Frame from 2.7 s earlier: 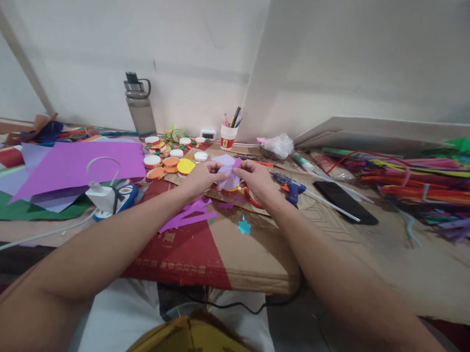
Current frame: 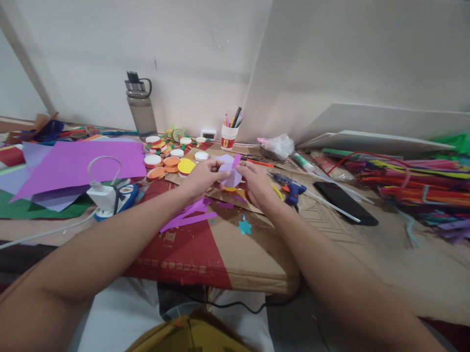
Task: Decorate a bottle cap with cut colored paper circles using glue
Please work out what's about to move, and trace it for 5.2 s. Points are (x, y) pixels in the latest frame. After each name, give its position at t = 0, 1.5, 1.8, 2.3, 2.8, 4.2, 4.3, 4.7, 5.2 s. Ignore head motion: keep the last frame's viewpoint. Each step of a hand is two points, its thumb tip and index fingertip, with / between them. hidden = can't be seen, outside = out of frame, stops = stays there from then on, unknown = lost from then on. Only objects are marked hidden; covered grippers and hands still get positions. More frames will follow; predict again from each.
white bottle cap with yellow paper lining: hidden (204, 184) (204, 184) (209, 173) (217, 178) (227, 170) (227, 169) (227, 169) hidden
left hand: (234, 174)/(231, 170) (199, 175)/(201, 174) (199, 176)/(200, 178) (201, 166)/(202, 164) (212, 170)/(210, 170) (225, 165)/(228, 162) stops

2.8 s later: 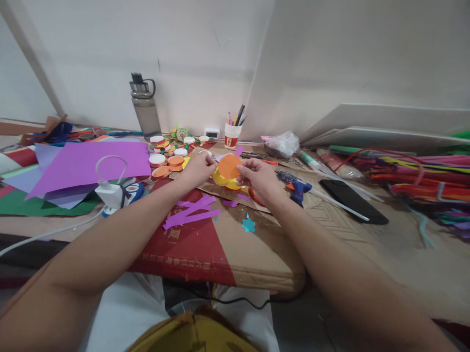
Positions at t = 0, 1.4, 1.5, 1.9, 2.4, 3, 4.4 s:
white bottle cap with yellow paper lining: (220, 176) (230, 167) (231, 167) (231, 167) hidden hidden (228, 155)
left hand: (216, 168)/(214, 169) (228, 163)/(231, 160) (229, 163)/(232, 160) (228, 165)/(231, 160) (227, 165)/(230, 162) (226, 165)/(228, 161) (224, 160)/(224, 157)

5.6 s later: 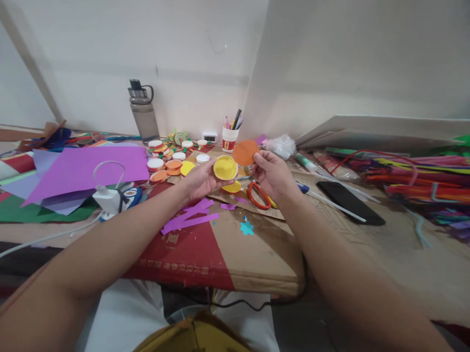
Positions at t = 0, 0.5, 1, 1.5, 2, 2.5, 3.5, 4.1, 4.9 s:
orange and lavender paper circle with purple tab: (245, 153) (229, 166) (227, 165) (228, 167) stops
left hand: (219, 157)/(231, 159) (221, 157)/(230, 157) (220, 157)/(228, 159) (221, 159)/(228, 161) (227, 162)/(232, 163) (231, 164)/(235, 166) stops
right hand: (252, 155)/(257, 157) (236, 166)/(241, 168) (236, 166)/(239, 168) (238, 166)/(241, 169) (240, 168)/(243, 165) (236, 165)/(242, 168) (239, 165)/(241, 160) (240, 166)/(243, 164) (236, 166)/(237, 163)

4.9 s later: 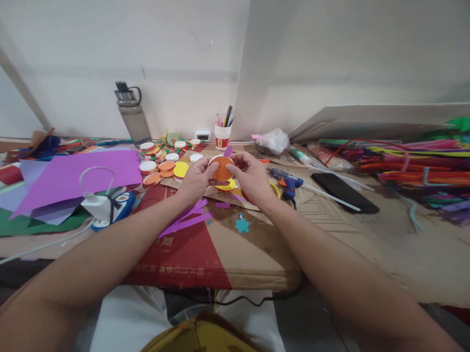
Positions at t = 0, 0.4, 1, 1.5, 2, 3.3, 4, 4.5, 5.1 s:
orange and lavender paper circle with purple tab: (222, 168) (222, 171) (224, 177) (224, 180) (220, 174) (221, 172) (218, 170) (218, 171) (223, 180)
white bottle cap with yellow paper lining: (220, 167) (220, 169) (223, 174) (223, 177) hidden (221, 172) hidden hidden (221, 177)
left hand: (221, 162)/(223, 163) (224, 165)/(223, 167) (224, 166)/(224, 170) (225, 173)/(222, 173) (220, 166)/(219, 168) (224, 169)/(223, 170) (218, 165)/(218, 167) (219, 166)/(219, 168) (228, 171)/(228, 174)
right hand: (227, 165)/(228, 161) (228, 168)/(229, 167) (226, 167)/(228, 170) (225, 168)/(229, 172) (224, 171)/(226, 174) (224, 168)/(225, 172) (224, 172)/(226, 171) (223, 173)/(226, 171) (229, 170)/(227, 165)

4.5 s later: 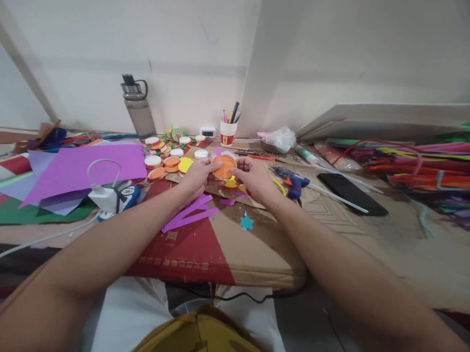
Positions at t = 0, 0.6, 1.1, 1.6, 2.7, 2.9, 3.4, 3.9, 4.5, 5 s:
orange and lavender paper circle with purple tab: (224, 167) (229, 176) (227, 172) (226, 172) (230, 182) stops
white bottle cap with yellow paper lining: hidden (227, 173) hidden hidden (211, 163) (212, 164) (210, 159) (221, 167) (217, 158) (214, 157)
blue hot glue gun: (295, 181) (295, 181) (295, 181) (295, 181) (295, 181) (295, 181) (295, 181) (295, 177) (270, 136) (242, 155)
left hand: (224, 162)/(224, 164) (234, 168)/(234, 170) (227, 156)/(237, 165) (227, 158)/(235, 162) (206, 145)/(218, 155) (208, 146)/(219, 155) (209, 148)/(212, 152) (225, 158)/(223, 159) (207, 145)/(221, 149) (203, 143)/(219, 148)
right hand: (228, 169)/(232, 167) (235, 166)/(233, 161) (234, 166)/(235, 159) (233, 167)/(236, 163) (235, 177)/(238, 162) (237, 173)/(241, 159) (268, 156)/(271, 158) (284, 181)/(294, 183) (260, 157)/(265, 148) (241, 171)/(239, 155)

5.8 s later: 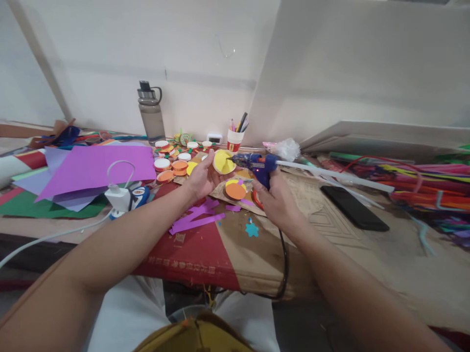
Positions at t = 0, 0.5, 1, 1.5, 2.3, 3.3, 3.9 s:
blue hot glue gun: (261, 165) (262, 166) (260, 169) (258, 171) (255, 173) (261, 169) (259, 171)
right hand: (253, 180)/(253, 162) (252, 180)/(253, 165) (251, 184)/(251, 170) (251, 184)/(249, 173) (251, 186)/(250, 171) stops

